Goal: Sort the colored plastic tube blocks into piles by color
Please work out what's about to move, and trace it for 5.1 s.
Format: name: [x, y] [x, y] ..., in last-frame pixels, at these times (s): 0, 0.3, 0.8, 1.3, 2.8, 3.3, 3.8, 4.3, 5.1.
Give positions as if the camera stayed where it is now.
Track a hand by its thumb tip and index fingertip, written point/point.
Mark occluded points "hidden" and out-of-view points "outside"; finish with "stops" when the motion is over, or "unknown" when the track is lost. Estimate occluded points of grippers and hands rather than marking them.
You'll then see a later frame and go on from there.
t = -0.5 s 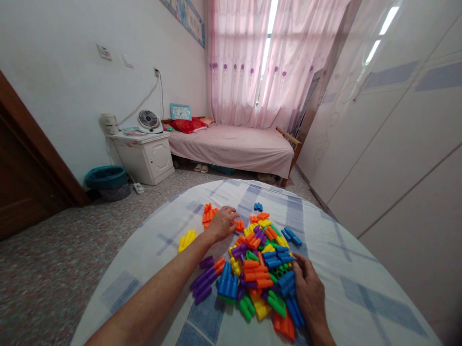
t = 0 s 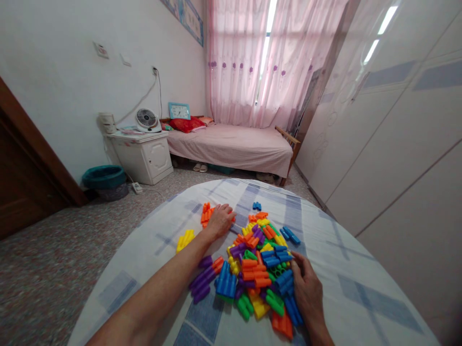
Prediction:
small orange tube block: [253, 218] [253, 218] [253, 218] [233, 205] hidden hidden hidden hidden hidden
small orange tube block: [262, 215] [262, 215] [262, 215] [262, 215] [242, 212] [219, 208] hidden hidden hidden
left hand: [232, 221]/[235, 219] [230, 216]/[233, 212] [254, 222]/[254, 218] [234, 208]/[236, 203] [241, 212]/[245, 209] [220, 210]/[223, 208] [214, 258]/[220, 250] [234, 238]/[241, 237] [229, 229]/[238, 232]

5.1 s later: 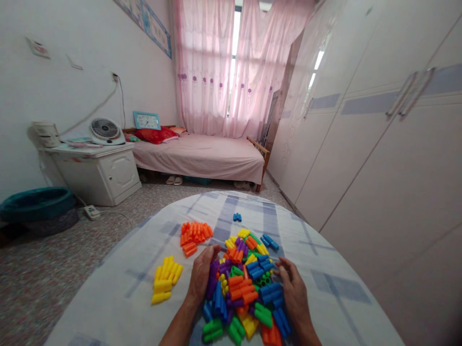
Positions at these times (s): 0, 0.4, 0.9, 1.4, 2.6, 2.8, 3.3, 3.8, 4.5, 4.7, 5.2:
small blue tube block: [237, 217] [237, 217] [237, 217] [253, 216] [305, 264] stops
long blue two-tube block: [270, 242] [270, 242] hidden hidden [269, 242] [287, 240] [306, 254] [313, 255] stops
blue tube block: [266, 262] [266, 262] [266, 262] [266, 262] [266, 262] [266, 262] [266, 262] [266, 264] [311, 257] [310, 256] [307, 254]
blue three-tube block: [271, 293] [271, 293] [271, 293] [271, 293] [271, 293] [271, 293] [271, 293] [271, 293] [271, 293] [271, 293] [281, 290]
right hand: [282, 266]/[278, 259] [279, 246]/[276, 238] [241, 224]/[237, 214] [254, 221]/[249, 220] [270, 245]/[264, 237] [287, 243]/[282, 236] [302, 256]/[299, 248] [269, 272]/[265, 258] [309, 263]/[311, 254] [293, 274]/[289, 262] [284, 297]/[277, 283]

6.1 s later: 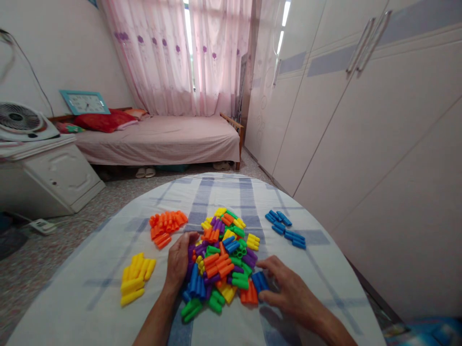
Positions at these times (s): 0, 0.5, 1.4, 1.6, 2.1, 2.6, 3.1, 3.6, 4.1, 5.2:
blue tube block: [260, 282] [289, 234] [284, 236] [284, 236] [284, 236] hidden hidden hidden hidden hidden
blue tube block: [231, 245] [231, 245] [230, 244] [230, 248] [249, 235] [280, 219] [276, 223] [279, 223] [279, 223] hidden
left hand: [189, 233]/[198, 236] [189, 233]/[198, 236] [189, 232]/[198, 236] [189, 233]/[198, 236] [190, 232]/[199, 236] [190, 232]/[198, 236] [190, 233]/[199, 236] [190, 233]/[199, 235] [192, 236]/[200, 238] [218, 226]/[216, 217]
right hand: [266, 289]/[257, 268] [283, 239]/[285, 226] [232, 252]/[226, 238] [228, 255]/[222, 242] [250, 234]/[245, 230] [277, 218]/[276, 211] [274, 223]/[273, 218] [266, 239]/[263, 230] [259, 238]/[256, 232] [259, 241]/[254, 235]

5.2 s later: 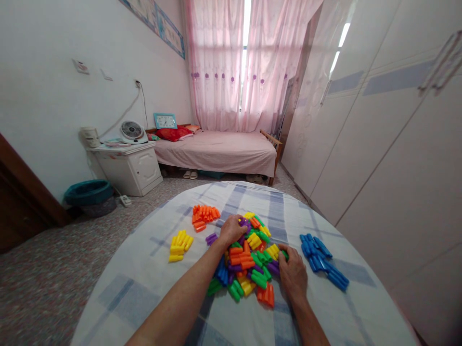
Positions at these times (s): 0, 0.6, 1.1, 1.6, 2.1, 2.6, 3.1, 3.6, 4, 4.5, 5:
long purple tube block: hidden hidden [205, 274] [192, 292] stops
small orange tube block: hidden [213, 242] [213, 242] [213, 242] [214, 237] [221, 206] [232, 210] [232, 210] [233, 210] [226, 203] [224, 203]
bunch of orange tube blocks: [204, 216] [204, 216] [204, 216] [204, 216] [204, 216] [204, 216] [205, 214] [213, 208] [209, 205] stops
left hand: [245, 228]/[244, 220] [224, 229]/[224, 218] [200, 278]/[208, 256] [192, 276]/[201, 259] [214, 240]/[216, 242] [219, 208]/[221, 208] [202, 231]/[197, 212] [213, 221]/[209, 209] [225, 219]/[230, 212] [226, 210]/[230, 207] [213, 243]/[219, 238]

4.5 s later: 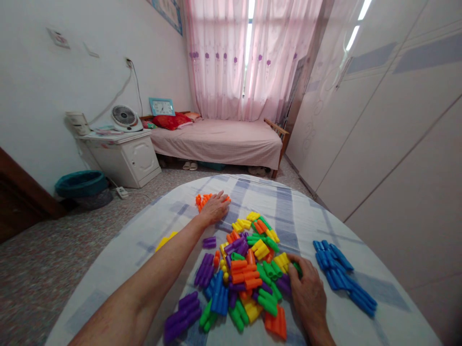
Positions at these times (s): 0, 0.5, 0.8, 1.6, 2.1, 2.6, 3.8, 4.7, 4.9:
small purple tube block: [209, 242] [210, 244] [208, 243] [173, 292] hidden hidden [153, 306] stops
purple tube block: [204, 270] [204, 270] [204, 270] [204, 270] [191, 284] [181, 297] stops
bunch of yellow tube blocks: [167, 240] [167, 240] [167, 240] [167, 240] [167, 240] [167, 240] [164, 253] [194, 235] [193, 236]
left hand: [227, 209]/[231, 204] [212, 249]/[218, 242] [211, 251]/[217, 237] [190, 286]/[196, 267] [190, 300]/[207, 272] [219, 256]/[218, 251] [176, 250]/[179, 228] [200, 242]/[201, 223] [197, 234]/[198, 219]

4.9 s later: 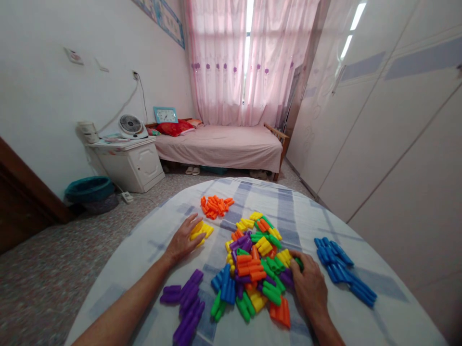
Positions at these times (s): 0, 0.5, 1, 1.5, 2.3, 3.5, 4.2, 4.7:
long purple tube block: [188, 322] [190, 319] [197, 282] [193, 281] stops
purple tube block: [191, 287] [195, 285] [197, 257] [192, 261] stops
wide orange tube block: [250, 268] [250, 268] [250, 268] [254, 265] [226, 201] [215, 203] stops
purple tube block: [241, 242] [241, 242] [241, 242] [241, 242] [241, 242] [224, 232] [192, 251] [170, 275]
left hand: [204, 232]/[204, 219] [202, 332]/[211, 283] [209, 281]/[212, 258] [250, 274]/[254, 257] [225, 203]/[225, 202] [224, 232]/[226, 231] [207, 245]/[210, 240] [251, 245]/[250, 247]

